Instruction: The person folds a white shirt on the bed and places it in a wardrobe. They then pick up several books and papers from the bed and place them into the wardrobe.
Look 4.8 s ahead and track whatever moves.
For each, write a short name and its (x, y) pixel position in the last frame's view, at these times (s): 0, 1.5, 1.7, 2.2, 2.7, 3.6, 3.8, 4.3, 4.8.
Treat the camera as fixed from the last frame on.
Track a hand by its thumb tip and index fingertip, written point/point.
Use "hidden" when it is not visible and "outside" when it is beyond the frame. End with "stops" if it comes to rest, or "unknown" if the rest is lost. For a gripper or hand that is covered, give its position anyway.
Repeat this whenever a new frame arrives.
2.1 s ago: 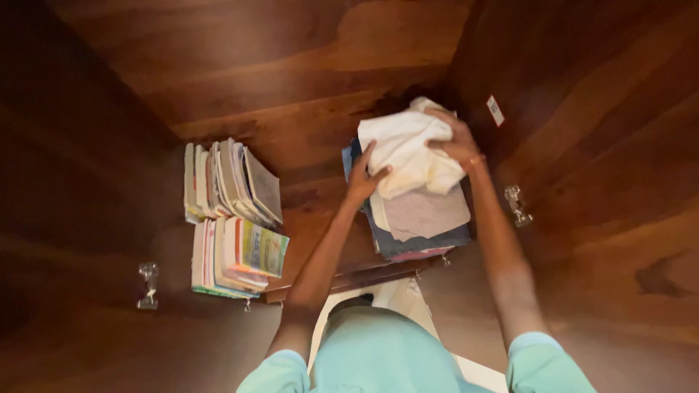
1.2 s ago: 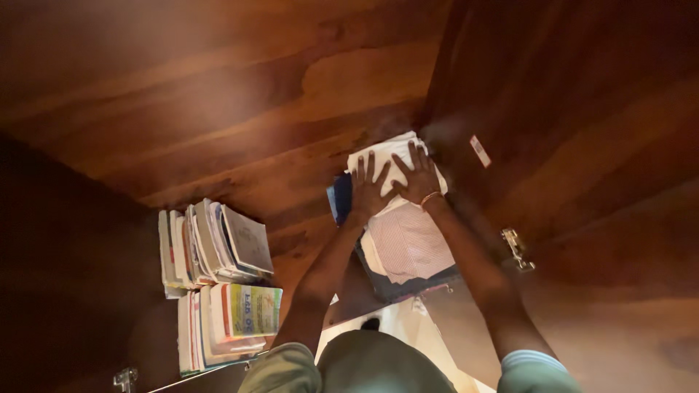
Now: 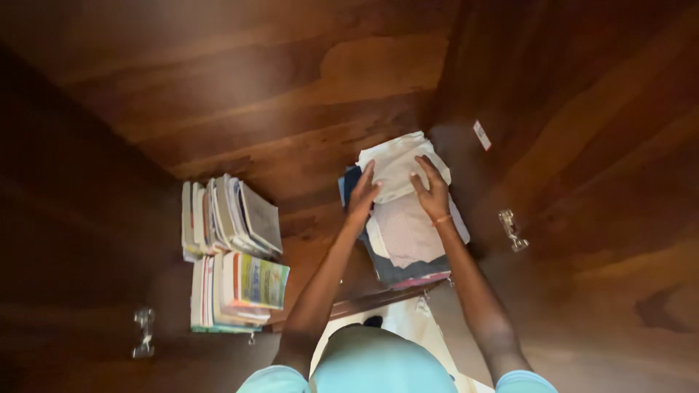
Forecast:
folded white garment: (400, 164) (381, 243) (381, 243) (381, 243) hidden hidden hidden hidden hidden
left hand: (381, 185)/(371, 162) outside outside outside outside unknown
right hand: (413, 175)/(417, 158) outside outside outside outside outside outside outside outside

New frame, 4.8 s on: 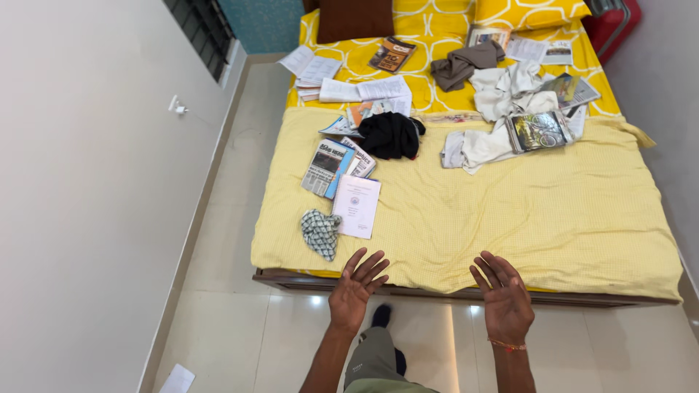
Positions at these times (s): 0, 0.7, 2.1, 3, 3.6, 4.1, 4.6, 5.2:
white long-sleeved shirt: (487, 145) (487, 145) (498, 136) (497, 151) (455, 142) (519, 160) (547, 200) (545, 200)
left hand: (345, 270)/(364, 249) (411, 165)/(424, 161) (479, 156)/(481, 157) (474, 122)/(474, 130) (441, 101)/(443, 102) (547, 143)/(548, 134) (496, 207)/(495, 199) (473, 208)/(476, 197)
right hand: (517, 279)/(498, 257) (531, 186)/(520, 177) (489, 166)/(489, 164) (521, 147)/(518, 138) (462, 156)/(458, 156) (558, 178)/(556, 177) (585, 239)/(605, 228) (498, 224)/(497, 221)

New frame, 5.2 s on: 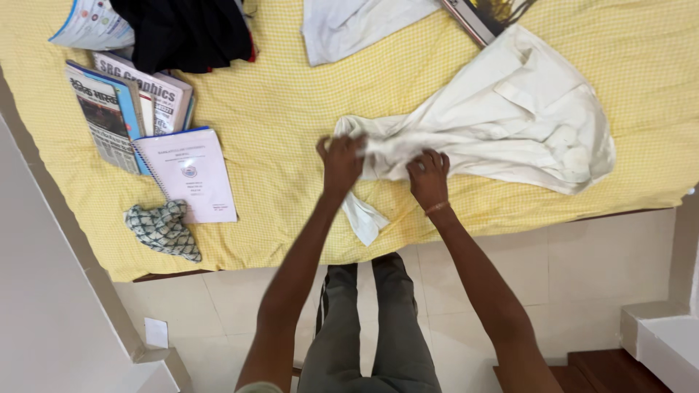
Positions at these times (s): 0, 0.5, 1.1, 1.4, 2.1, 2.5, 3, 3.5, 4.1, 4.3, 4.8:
white long-sleeved shirt: (486, 131) (468, 139) (465, 137) (435, 119) (427, 132) (416, 136) (424, 138) (429, 142) (430, 133) (431, 122) (427, 113)
left hand: (364, 155)/(366, 137) (355, 214)/(353, 201) (331, 93)/(322, 79) (311, 38)/(298, 20) (313, 177)/(313, 173) (324, 182)/(319, 177) (362, 219)/(359, 216) (358, 234)/(354, 234) (343, 207)/(329, 192) (327, 155)/(330, 154) (333, 148)/(331, 149)
right hand: (410, 169)/(408, 165) (410, 229)/(413, 213) (404, 222)/(407, 210) (381, 225)/(378, 209) (412, 223)/(416, 217) (453, 177)/(475, 170) (484, 220)/(483, 219) (509, 168)/(529, 166) (539, 181)/(549, 178) (534, 123)/(544, 117) (538, 124)/(549, 118)

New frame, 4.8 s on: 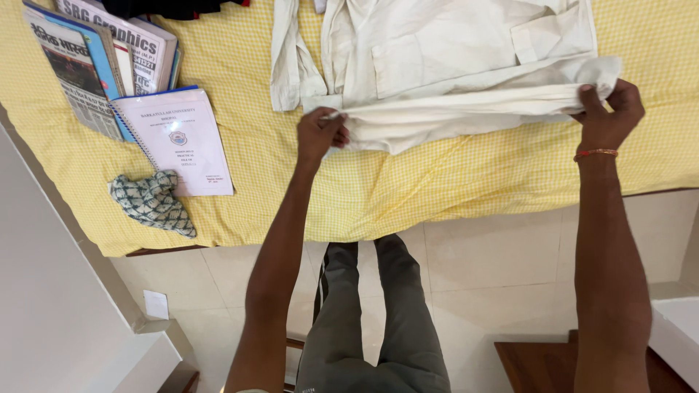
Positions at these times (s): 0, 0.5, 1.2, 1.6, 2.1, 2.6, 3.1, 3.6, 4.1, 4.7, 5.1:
white long-sleeved shirt: (453, 76) (446, 76) (446, 60) (457, 74) (453, 74) (460, 107) (460, 111) (457, 112) (418, 124) (409, 124) (385, 131)
left hand: (343, 115)/(341, 116) (293, 86)/(253, 63) (326, 63)/(319, 42) (356, 48)/(343, 23) (369, 57)/(360, 40) (384, 146)/(392, 142) (427, 158)/(435, 144) (477, 136)/(476, 114) (426, 124)/(436, 116) (444, 148)/(431, 126) (362, 141)/(381, 130)
right hand: (585, 91)/(599, 84) (546, 112)/(597, 72) (451, 73)/(451, 68) (561, 34)/(570, 30) (556, 18)/outside (584, 62)/(585, 67) (619, 85)/(618, 65) (561, 87)/(589, 71) (453, 124)/(469, 96) (469, 113)/(487, 96) (386, 154)/(416, 131)

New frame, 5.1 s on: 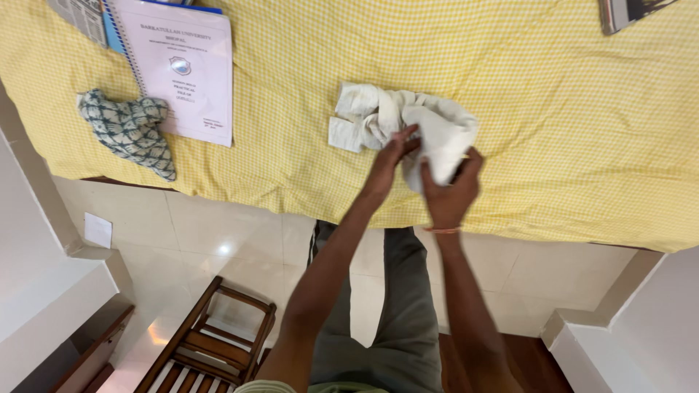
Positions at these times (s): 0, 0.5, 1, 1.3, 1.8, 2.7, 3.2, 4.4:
white long-sleeved shirt: (413, 127) (368, 119) (366, 127) (379, 177) outside outside outside outside
left hand: (395, 136)/(413, 126) (332, 128)/(324, 115) (336, 128)/(333, 121) (331, 169)/(320, 141) outside/(430, 326) outside outside outside
right hand: (423, 160)/(462, 146) (378, 137)/(391, 121) (380, 144)/(393, 120) (377, 212)/(407, 186) outside outside outside outside

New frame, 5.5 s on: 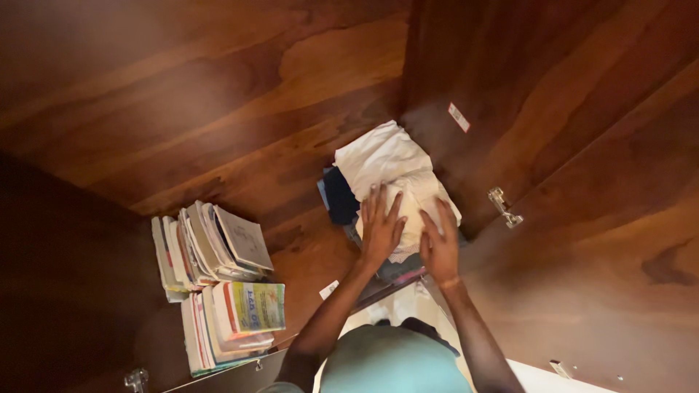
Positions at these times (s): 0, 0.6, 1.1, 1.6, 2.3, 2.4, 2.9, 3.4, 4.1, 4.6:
left hand: (405, 219)/(398, 195) (399, 223)/(391, 199) (338, 344)/(339, 302) outside outside outside unknown
right hand: (426, 230)/(422, 210) (400, 224)/(406, 203) (446, 297)/(427, 276) outside/(410, 382) outside outside outside outside unknown

